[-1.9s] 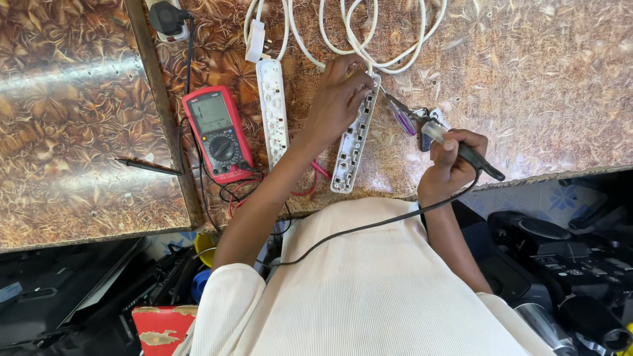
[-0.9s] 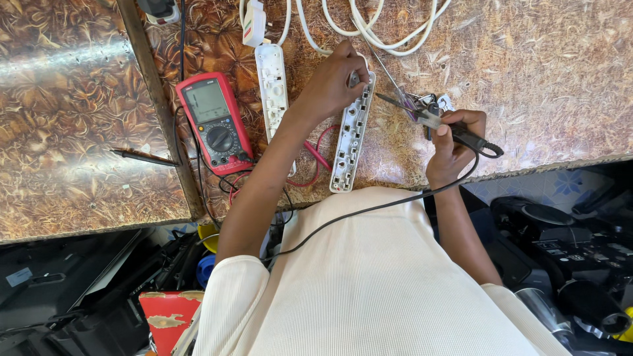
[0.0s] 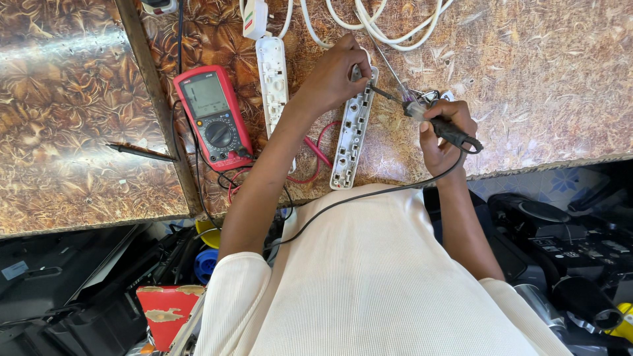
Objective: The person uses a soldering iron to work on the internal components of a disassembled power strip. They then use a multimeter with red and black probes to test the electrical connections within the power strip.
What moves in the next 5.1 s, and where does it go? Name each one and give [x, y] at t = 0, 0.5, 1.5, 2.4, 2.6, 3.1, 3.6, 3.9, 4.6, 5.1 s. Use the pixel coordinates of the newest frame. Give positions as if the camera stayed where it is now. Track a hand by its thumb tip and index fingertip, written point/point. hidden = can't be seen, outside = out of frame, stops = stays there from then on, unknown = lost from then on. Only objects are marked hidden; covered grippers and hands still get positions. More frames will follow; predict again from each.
black-handled soldering iron: [423, 115] [420, 112] [423, 110] [464, 120] [486, 135] [502, 258] [543, 315] [530, 343] outside [530, 337]
left hand: [369, 89]/[366, 88] [370, 90]/[366, 87] [370, 90]/[366, 87] [344, 107]/[352, 99] [345, 156]/[350, 152] [398, 243]/[388, 239] [412, 269]/[403, 263] [393, 315]/[395, 307] [419, 189]/[426, 173] [422, 149]/[422, 148]
right hand: [427, 128]/[430, 120] [420, 126]/[422, 119] [427, 122]/[429, 115] [481, 138]/[486, 131] [502, 159]/[507, 151] [506, 285]/[508, 271] [533, 342]/[547, 324] outside/[529, 345] outside [506, 349]/[522, 333]

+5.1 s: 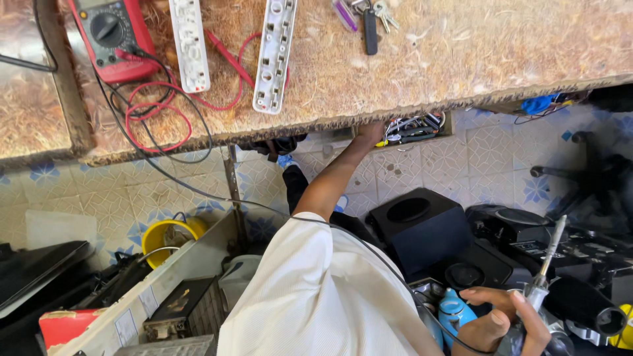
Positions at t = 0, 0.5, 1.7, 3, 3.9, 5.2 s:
black-handled soldering iron: [535, 294] [510, 137] outside outside [401, 3] [390, 10]
left hand: [386, 134]/[387, 134] [384, 136]/[380, 138] outside/[67, 3] outside outside outside
right hand: [505, 314]/[523, 293] [481, 165]/[496, 151] outside outside [401, 6]/[413, 14] [397, 5]/[408, 17]

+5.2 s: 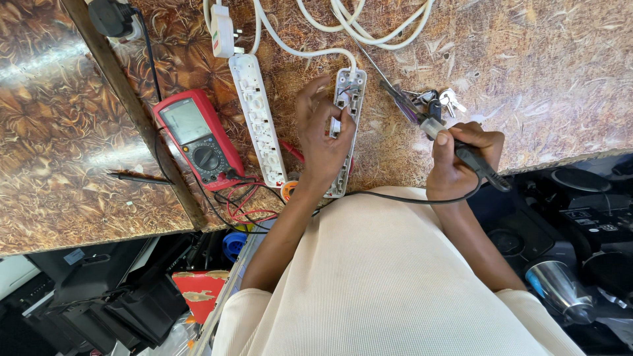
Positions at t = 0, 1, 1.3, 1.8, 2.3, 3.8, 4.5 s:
black-handled soldering iron: [439, 133] [421, 130] stops
left hand: [345, 118]/[341, 129] [344, 117]/[342, 127] [345, 116]/[342, 128] [346, 116]/[344, 130] [348, 116]/[346, 129] [349, 117]/[347, 131] [335, 106]/[335, 110]
right hand: [446, 136]/[456, 139] [423, 125]/[434, 136] [421, 124]/[431, 134] [411, 127]/[422, 134] [413, 126]/[424, 131] stops

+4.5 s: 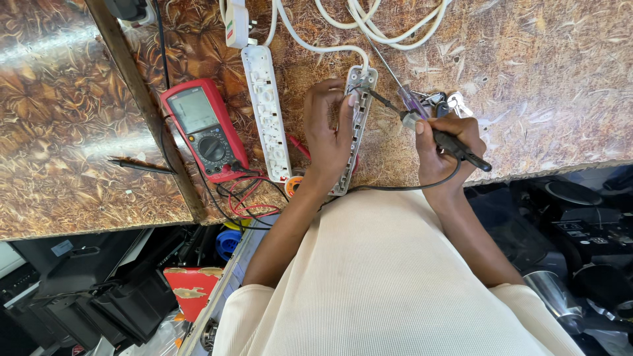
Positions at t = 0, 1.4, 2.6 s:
black-handled soldering iron: [425, 129] [439, 138] [271, 175]
left hand: [347, 101]/[347, 104] [356, 89]/[357, 84] [303, 246]/[307, 225]
right hand: [425, 124]/[434, 132] [443, 134]/[453, 141] [311, 223]/[283, 200]

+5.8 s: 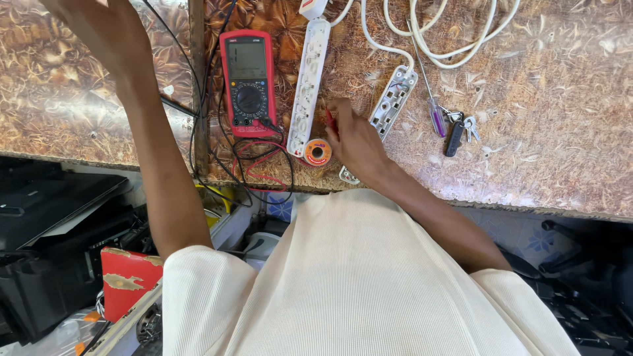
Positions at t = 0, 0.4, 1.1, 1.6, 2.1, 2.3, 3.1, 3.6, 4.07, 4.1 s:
orange solder wire spool: [318, 152] [320, 152] [339, 124] stops
red multimeter probe: [331, 121] [357, 115] [485, 175] [467, 182] [455, 170] [464, 179] [519, 168] [505, 163] [318, 171] [304, 170]
black multimeter probe: [176, 105] [176, 105] [176, 105] [176, 105] [176, 105] [176, 105] [75, 132] [113, 124] [155, 145] [166, 146]
left hand: outside [326, 176]/[322, 137] [347, 144]/[342, 109] [295, 151]/[303, 130] outside [164, 296]/[149, 273] [67, 134]/[66, 128] [105, 129]/[114, 118] [141, 146]/[156, 142] [155, 149]/[172, 145]
right hand: [330, 136]/[332, 118] [362, 115]/[372, 119] [486, 180]/[493, 154] [482, 186]/[474, 165] [471, 174]/[464, 152] [476, 182]/[474, 159] [535, 157]/[527, 148] [507, 146]/[508, 139] [289, 153]/[263, 131] [273, 155]/[247, 126]

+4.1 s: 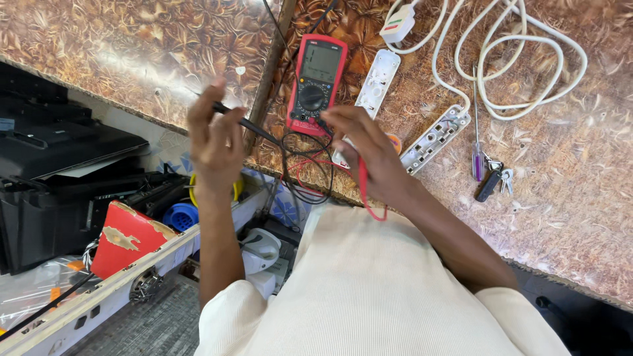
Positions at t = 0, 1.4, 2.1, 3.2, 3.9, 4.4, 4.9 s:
red multimeter probe: [362, 173] [347, 168] [355, 167] [433, 176] [450, 199] hidden hidden
black multimeter probe: [237, 119] [330, 143] [344, 145] [423, 140] [453, 170] [553, 225] [436, 197]
left hand: [229, 118]/[246, 119] outside outside [241, 4]/outside [332, 157]/[329, 167] [316, 150]/[306, 137] [293, 147]/[285, 127]
right hand: [337, 152]/[325, 120] [321, 163]/[316, 159] [332, 158]/[325, 156] [396, 155]/[383, 152] [433, 186]/[417, 182] [558, 284]/[560, 298] unknown

